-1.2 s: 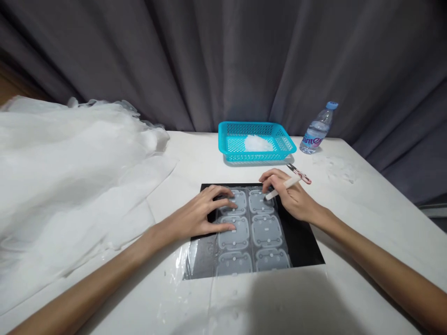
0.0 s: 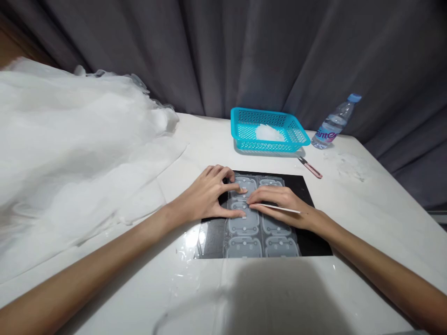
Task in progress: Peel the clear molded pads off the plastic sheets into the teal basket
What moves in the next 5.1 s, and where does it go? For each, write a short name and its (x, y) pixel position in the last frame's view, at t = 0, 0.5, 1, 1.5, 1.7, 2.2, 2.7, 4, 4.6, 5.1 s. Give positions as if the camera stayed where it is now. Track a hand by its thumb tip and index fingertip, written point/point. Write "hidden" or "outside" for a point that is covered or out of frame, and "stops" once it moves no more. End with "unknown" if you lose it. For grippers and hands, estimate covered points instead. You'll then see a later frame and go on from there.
white craft knife: (275, 207) (286, 205) (279, 211) (275, 204) (289, 157) (282, 203) (244, 175) (241, 170) (278, 157) (282, 164)
clear molded pad: (243, 189) (243, 189) (243, 189) (242, 187) (255, 165) (241, 184) (243, 191) (252, 194) (249, 186) (252, 184)
clear plastic sheet of pads: (259, 234) (259, 234) (259, 234) (259, 234) (259, 227) (261, 227) (257, 227) (259, 228) (265, 217) (265, 217)
left hand: (245, 217)/(243, 192) (244, 217)/(242, 193) (244, 215)/(242, 193) (246, 214)/(244, 175) (245, 213)/(243, 169) (245, 173)/(241, 186) (244, 191)/(242, 196) (251, 202)/(256, 211) (246, 175)/(240, 179) (248, 174)/(242, 179)
right hand: (256, 209)/(248, 210) (265, 205)/(257, 208) (260, 210)/(251, 211) (250, 194)/(245, 197) (262, 155)/(262, 163) (254, 199)/(244, 200) (235, 176)/(238, 182) (244, 168)/(242, 172) (262, 166)/(262, 178) (267, 178)/(267, 179)

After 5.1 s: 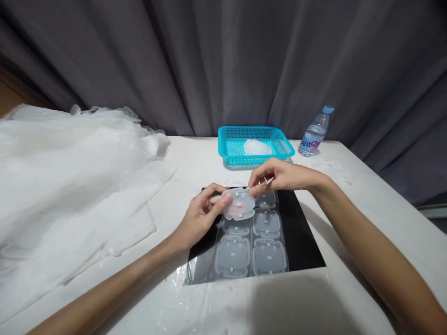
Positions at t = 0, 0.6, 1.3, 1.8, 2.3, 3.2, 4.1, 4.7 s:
white craft knife: (265, 182) (271, 184) (275, 185) (280, 186) (286, 185) (309, 168) (302, 208) (298, 210)
clear molded pad: (239, 204) (241, 204) (245, 205) (250, 212) (253, 218) hidden hidden hidden
left hand: (233, 195)/(230, 199) (233, 198)/(232, 199) (232, 201)/(234, 202) (239, 207)/(239, 212) (238, 208)/(240, 205) (259, 233)/(260, 199) (267, 223)/(264, 205) (270, 227)/(262, 203)
right hand: (252, 197)/(253, 198) (251, 198)/(252, 197) (252, 204)/(250, 200) (250, 201)/(249, 198) (252, 202)/(251, 199) (300, 151)/(278, 169) (276, 209)/(274, 209) (274, 209)/(270, 209)

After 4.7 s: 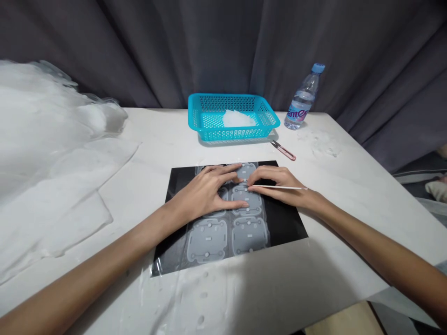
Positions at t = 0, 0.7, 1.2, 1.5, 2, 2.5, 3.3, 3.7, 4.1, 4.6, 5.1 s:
white craft knife: (278, 187) (288, 186) (271, 192) (274, 168) (281, 155) (253, 175) (251, 171) (245, 173) (259, 153) (258, 164) (256, 173)
clear molded pad: (245, 173) (245, 173) (245, 173) (240, 170) (246, 180) (240, 197) (245, 196) (246, 200) (238, 180) (240, 184) (242, 191)
left hand: (248, 208)/(241, 184) (248, 208)/(240, 182) (247, 207)/(241, 169) (245, 206)/(233, 156) (229, 159)/(236, 184) (240, 183)/(240, 185) (244, 183)/(240, 186) (242, 196)/(244, 199) (232, 174)/(225, 176) (237, 180)/(233, 180) (242, 183)/(239, 183)
right hand: (251, 189)/(248, 190) (261, 186)/(259, 187) (249, 190)/(242, 186) (249, 162)/(248, 168) (248, 172)/(244, 175) (235, 170)/(239, 178) (243, 178)/(244, 179) (246, 172)/(244, 173) (240, 159)/(250, 175) (241, 172)/(249, 177) (249, 180)/(247, 182)

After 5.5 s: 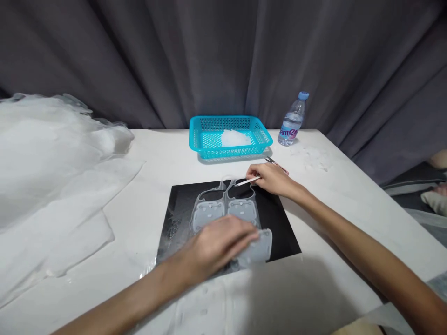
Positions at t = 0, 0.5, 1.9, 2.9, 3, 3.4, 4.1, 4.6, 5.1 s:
white craft knife: (247, 181) (255, 194) (257, 209) stops
pink thread snips: (277, 166) (277, 166) (256, 197) (248, 210) (248, 210) (247, 210) (275, 171) (290, 166) (295, 172)
clear molded pad: (254, 248) (229, 216) (233, 220) (233, 223) (233, 223) (233, 222) (235, 219) (237, 213) (238, 206)
clear plastic sheet of pads: (227, 224) (226, 235) stops
left hand: (249, 237)/(258, 236) (240, 206)/(236, 205) (240, 213)/(244, 216) (239, 219)/(245, 219) (239, 219)/(245, 220) (238, 219)/(244, 220) (239, 216)/(244, 217) (241, 202)/(238, 208) (234, 196)/(232, 194)
right hand: (254, 177)/(250, 179) (240, 197)/(243, 200) (262, 204)/(247, 197) (260, 211)/(241, 205) (260, 212)/(241, 205) (260, 214)/(242, 205) (280, 174)/(269, 170) (288, 166)/(287, 165) (269, 177)/(263, 176)

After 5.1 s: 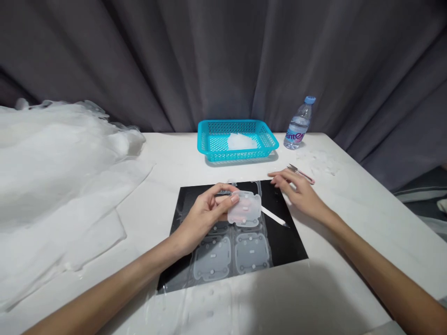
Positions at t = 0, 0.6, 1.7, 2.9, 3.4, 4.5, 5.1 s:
clear molded pad: (244, 207) (247, 206) (247, 207) (235, 174) (235, 212) (215, 216) (218, 218)
left hand: (242, 198)/(239, 195) (244, 205)/(244, 186) (243, 205)/(241, 191) (229, 191)/(229, 181) (235, 204)/(239, 202) (231, 215)/(242, 209) (236, 210)/(236, 210)
right hand: (275, 180)/(268, 178) (261, 200)/(255, 192) (259, 200)/(256, 192) (247, 163)/(250, 161) (238, 194)/(234, 187) (244, 213)/(244, 210) (296, 176)/(299, 174)

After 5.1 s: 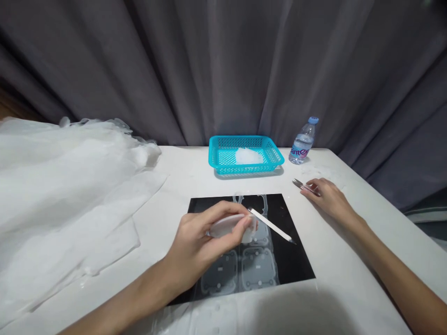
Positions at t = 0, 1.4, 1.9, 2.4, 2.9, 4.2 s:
pink thread snips: (306, 188) (278, 228) (278, 231) (278, 234) (279, 235) (290, 186)
clear molded pad: (232, 228) (242, 235) (244, 241) (247, 243) (248, 245) (244, 234)
left hand: (249, 221)/(248, 222) (256, 236)/(263, 233) (258, 243)/(268, 237) (257, 246)/(268, 238) (256, 247)/(267, 238) (256, 235)/(261, 224)
right hand: (304, 190)/(306, 187) (283, 235)/(266, 220) (284, 239)/(266, 221) (284, 242)/(266, 222) (285, 242)/(267, 220) (290, 186)/(286, 185)

